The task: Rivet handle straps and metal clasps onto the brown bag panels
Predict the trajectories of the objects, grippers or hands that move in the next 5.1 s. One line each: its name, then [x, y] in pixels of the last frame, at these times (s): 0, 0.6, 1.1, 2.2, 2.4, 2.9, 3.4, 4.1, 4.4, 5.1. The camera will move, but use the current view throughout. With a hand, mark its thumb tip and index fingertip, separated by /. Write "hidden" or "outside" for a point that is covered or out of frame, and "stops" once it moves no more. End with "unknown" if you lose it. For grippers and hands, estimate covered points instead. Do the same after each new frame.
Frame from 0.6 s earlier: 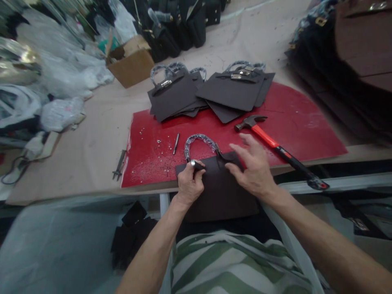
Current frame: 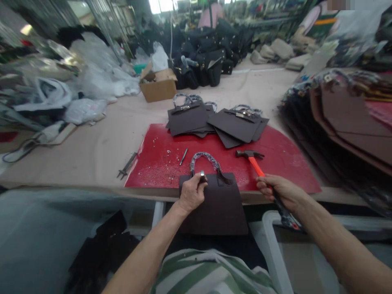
claw hammer with orange and black handle: [265, 180] [271, 169] [265, 176] [259, 176] [259, 176] [259, 176] [259, 176] [261, 179] [282, 181] [268, 179]
plain dark brown bag panel with handle: [213, 203] [213, 203] [213, 202] [207, 196] [208, 196] [209, 197] [212, 201] [213, 205] stops
flat dark two-prong punch: [203, 176] [204, 176] [203, 177] [199, 179] [200, 179] [202, 180] [207, 179] stops
right hand: [255, 180]/[260, 181] [258, 179]/[269, 192] [261, 174]/[266, 187] [209, 191]/[210, 174] [209, 191]/[211, 174] [209, 192]/[211, 174] [210, 191]/[211, 174] [254, 176]/[260, 180] [272, 182]/[277, 194] [264, 177]/[270, 191]

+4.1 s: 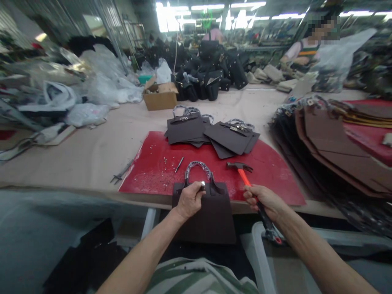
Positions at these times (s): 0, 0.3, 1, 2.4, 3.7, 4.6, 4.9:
claw hammer with orange and black handle: [250, 189] [264, 190] [255, 189] [247, 187] stops
flat dark two-prong punch: [203, 185] [203, 185] [202, 186] hidden [157, 161] stops
thin round steel punch: [179, 164] [179, 164] [179, 164] [179, 164] [194, 176] [198, 182] [200, 184]
left hand: [202, 189]/[205, 187] [201, 189]/[204, 187] [201, 190]/[204, 187] [179, 159]/[174, 161] [195, 179]/[195, 179] [197, 185]/[198, 183] [198, 187]/[200, 185]
right hand: [243, 185]/[249, 189] [254, 191]/[260, 202] [251, 187]/[257, 201] [200, 201]/[202, 181] [199, 200]/[202, 181] [200, 200]/[202, 181] [221, 187]/[220, 174]

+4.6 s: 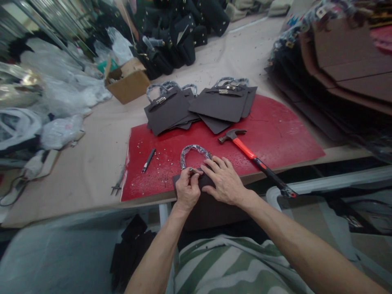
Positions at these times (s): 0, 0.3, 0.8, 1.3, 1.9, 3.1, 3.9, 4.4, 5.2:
claw hammer with orange and black handle: [253, 158] [253, 158] [253, 161] [250, 180] [255, 158] [246, 157] [246, 157] [263, 167] [275, 153]
dark brown bag panel with metal clasp: [219, 105] [219, 105] [219, 105] [219, 105] [219, 105] [219, 105] [219, 105] [219, 105] [227, 103]
thin round steel punch: [195, 171] [198, 173] [202, 172] [202, 173] [201, 173] [166, 154] [165, 158] stops
left hand: [196, 174]/[196, 172] [198, 176]/[199, 173] [200, 177]/[203, 173] [199, 177]/[203, 173] [199, 176]/[202, 173] [172, 163]/[173, 162] unknown
right hand: [204, 187]/[201, 167] [222, 169]/[218, 155] [245, 162]/[248, 164] [243, 183]/[259, 193] [250, 156]/[256, 169] [212, 176]/[208, 159] [195, 190]/[190, 168] [232, 154]/[231, 143] [265, 153]/[258, 143]

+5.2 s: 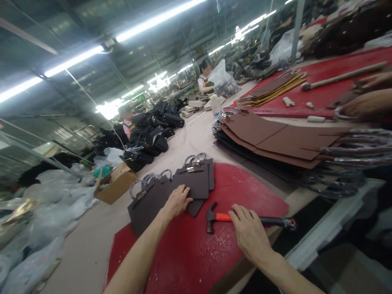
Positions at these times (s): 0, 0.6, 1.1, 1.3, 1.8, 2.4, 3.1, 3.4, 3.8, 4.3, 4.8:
claw hammer with orange and black handle: [245, 219] [246, 219] [239, 220] [235, 223] [232, 221] stops
dark brown bag panel with metal clasp: [190, 183] [167, 188] outside outside outside outside outside outside outside outside outside
left hand: [191, 198]/[190, 189] [159, 196]/[166, 194] outside outside outside outside outside [116, 287]/[115, 289] [126, 281]/[123, 288] outside outside
right hand: [238, 222]/[229, 211] [236, 220]/[229, 210] [229, 220]/[226, 212] [226, 221]/[224, 210] outside/[175, 269] outside/[178, 278] outside/[179, 271] outside/[179, 270] outside/[179, 270] outside/[180, 268] outside/[177, 272]

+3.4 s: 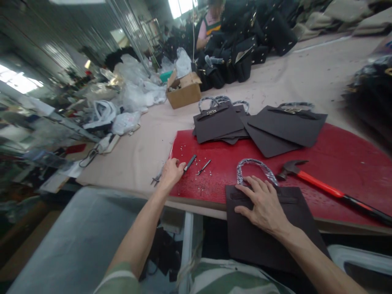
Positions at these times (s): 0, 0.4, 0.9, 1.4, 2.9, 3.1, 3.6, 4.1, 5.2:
large forked steel punch: [157, 179] [158, 177] [160, 175] [156, 170] [225, 198] [223, 199] [223, 197] [227, 196] [233, 195]
left hand: [185, 164]/[182, 165] [188, 166]/[185, 167] [163, 166]/[158, 167] [156, 170]/[154, 171] [231, 200]/[230, 197] [230, 200]/[230, 197] [230, 198]/[230, 195] [234, 197]/[237, 195] [235, 198]/[239, 197]
right hand: [238, 204]/[237, 187] [237, 207]/[237, 187] [237, 202]/[237, 186] [235, 208]/[236, 187] [235, 208]/[237, 188] [236, 208]/[237, 186] [238, 206]/[246, 176] [239, 207]/[244, 177] [344, 207]/[360, 213]

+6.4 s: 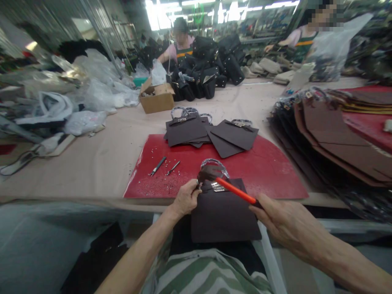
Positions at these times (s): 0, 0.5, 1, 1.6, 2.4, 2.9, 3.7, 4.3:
claw hammer with orange and black handle: [251, 200] [263, 179] [265, 184] stops
dark brown bag panel with metal clasp: [224, 211] [222, 211] [218, 212] [205, 208] [205, 210] stops
large forked steel punch: [199, 185] [194, 187] [180, 180] [202, 179] [212, 187] [212, 191] [212, 192] [222, 188]
left hand: [197, 190]/[202, 187] [197, 190]/[200, 187] [190, 184]/[191, 182] [211, 183]/[212, 181] [220, 188]/[221, 185] [219, 189]/[223, 187] [219, 189]/[223, 192] [224, 188]/[228, 186]
right hand: [250, 205]/[258, 211] [261, 186]/[264, 184] [239, 203]/[244, 199] [228, 202]/[232, 183] stops

